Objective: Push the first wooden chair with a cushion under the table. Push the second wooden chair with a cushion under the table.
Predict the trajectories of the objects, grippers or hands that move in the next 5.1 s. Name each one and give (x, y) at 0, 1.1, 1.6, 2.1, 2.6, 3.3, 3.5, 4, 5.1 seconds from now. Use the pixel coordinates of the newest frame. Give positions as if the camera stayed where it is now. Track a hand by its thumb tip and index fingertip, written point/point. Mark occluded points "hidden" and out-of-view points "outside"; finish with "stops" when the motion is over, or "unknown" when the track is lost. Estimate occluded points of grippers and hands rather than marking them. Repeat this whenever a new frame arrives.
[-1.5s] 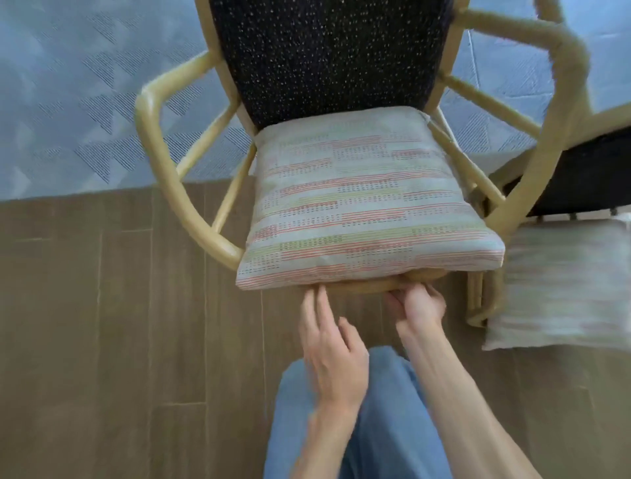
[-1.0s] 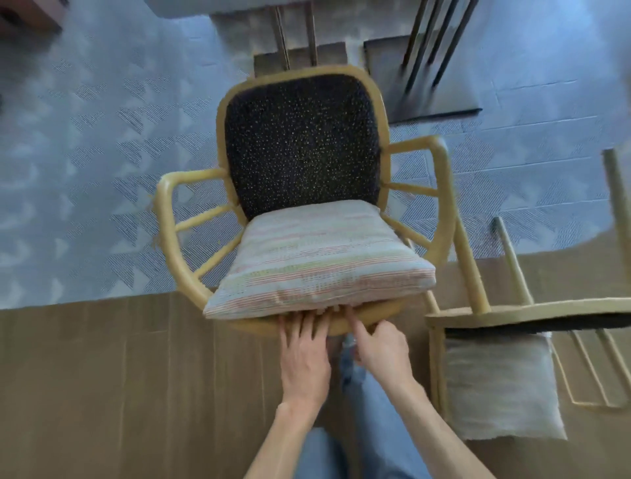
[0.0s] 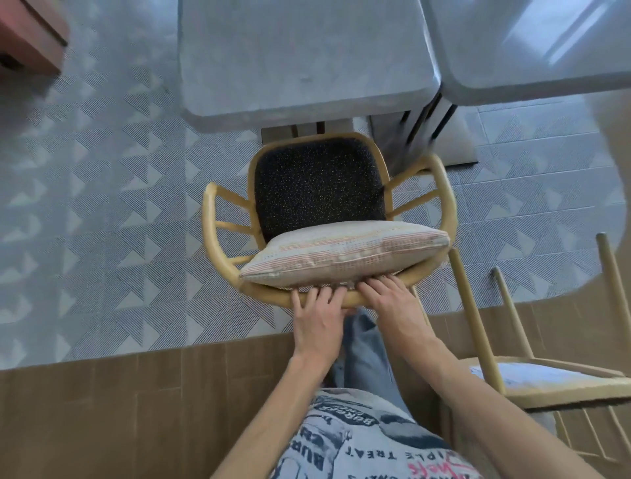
wooden chair with striped cushion: (325, 223) (323, 218) (322, 220) (311, 215) stops
left hand: (346, 312)/(341, 292) (318, 293)/(330, 272) (322, 298)/(330, 271) (305, 237)/(305, 231) (359, 271)/(370, 266) outside/(556, 460) outside outside outside
right hand: (375, 306)/(362, 288) (362, 285)/(353, 274) (362, 291)/(353, 281) (365, 236)/(360, 233) (498, 271)/(456, 259) outside outside outside outside

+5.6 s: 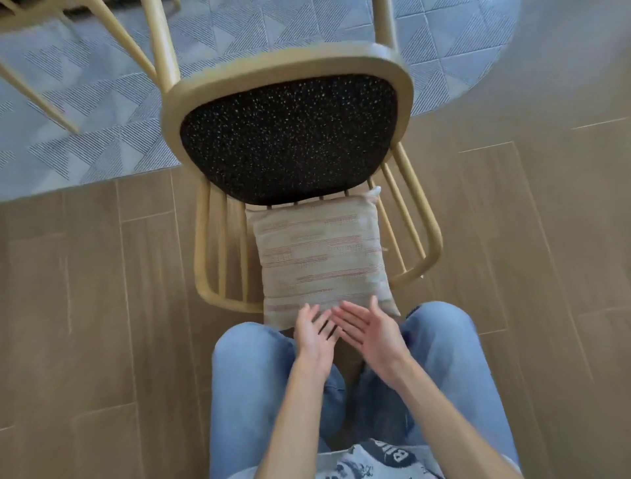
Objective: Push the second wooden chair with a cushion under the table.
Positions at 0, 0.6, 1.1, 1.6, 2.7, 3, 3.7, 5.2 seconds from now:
wooden chair with striped cushion: (306, 193) (313, 204) (312, 198) (302, 147) outside outside outside outside
left hand: (312, 306)/(322, 307) (317, 310)/(317, 304) (311, 309)/(306, 300) (295, 296)/(297, 291) outside outside outside outside
right hand: (371, 297)/(340, 307) (365, 300)/(336, 315) (357, 294)/(354, 289) (366, 277)/(357, 274) outside outside outside outside

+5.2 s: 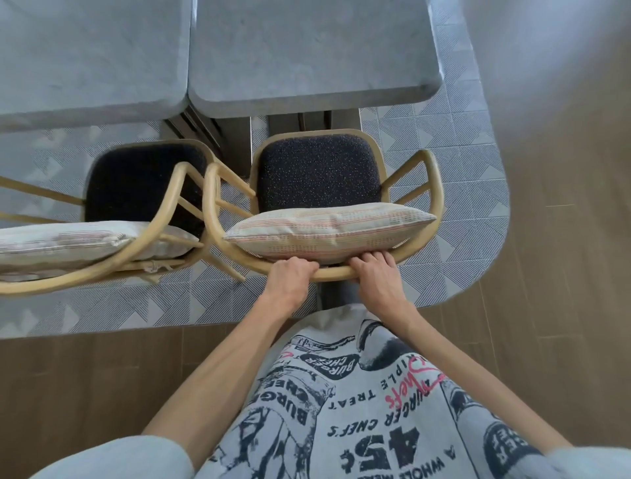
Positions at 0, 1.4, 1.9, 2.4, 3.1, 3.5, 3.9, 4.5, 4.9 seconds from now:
left hand: (303, 269)/(313, 271) (291, 272)/(304, 271) (295, 275)/(306, 273) (299, 278)/(312, 273) (291, 284)/(298, 274) (263, 282)/(273, 269) (267, 284)/(277, 273) (266, 287)/(277, 275) (270, 285)/(281, 272)
right hand: (358, 274)/(350, 266) (346, 272)/(342, 266) (346, 272)/(343, 265) (353, 269)/(346, 263) (348, 278)/(343, 269) (351, 281)/(338, 267) (355, 286)/(343, 275) (352, 287)/(343, 277) (358, 286)/(348, 273)

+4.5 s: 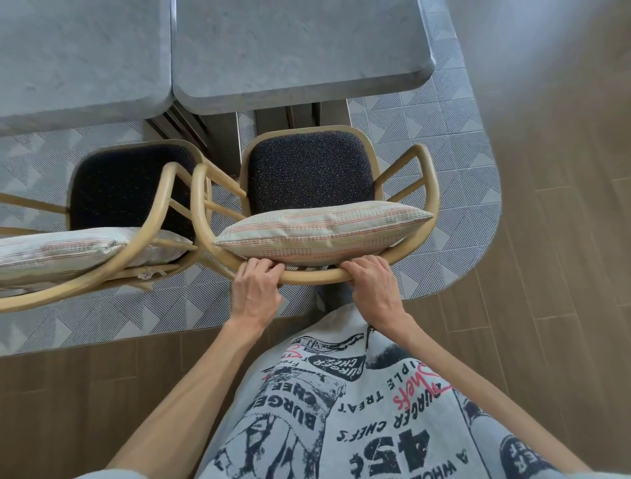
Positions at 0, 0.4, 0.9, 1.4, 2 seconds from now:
left hand: (268, 286)/(277, 272) (271, 284)/(282, 269) (261, 284)/(274, 268) (260, 278)/(272, 264) (275, 280)/(277, 256)
right hand: (355, 281)/(345, 271) (362, 279)/(350, 266) (352, 273)/(340, 261) (349, 272)/(338, 262) (353, 279)/(337, 256)

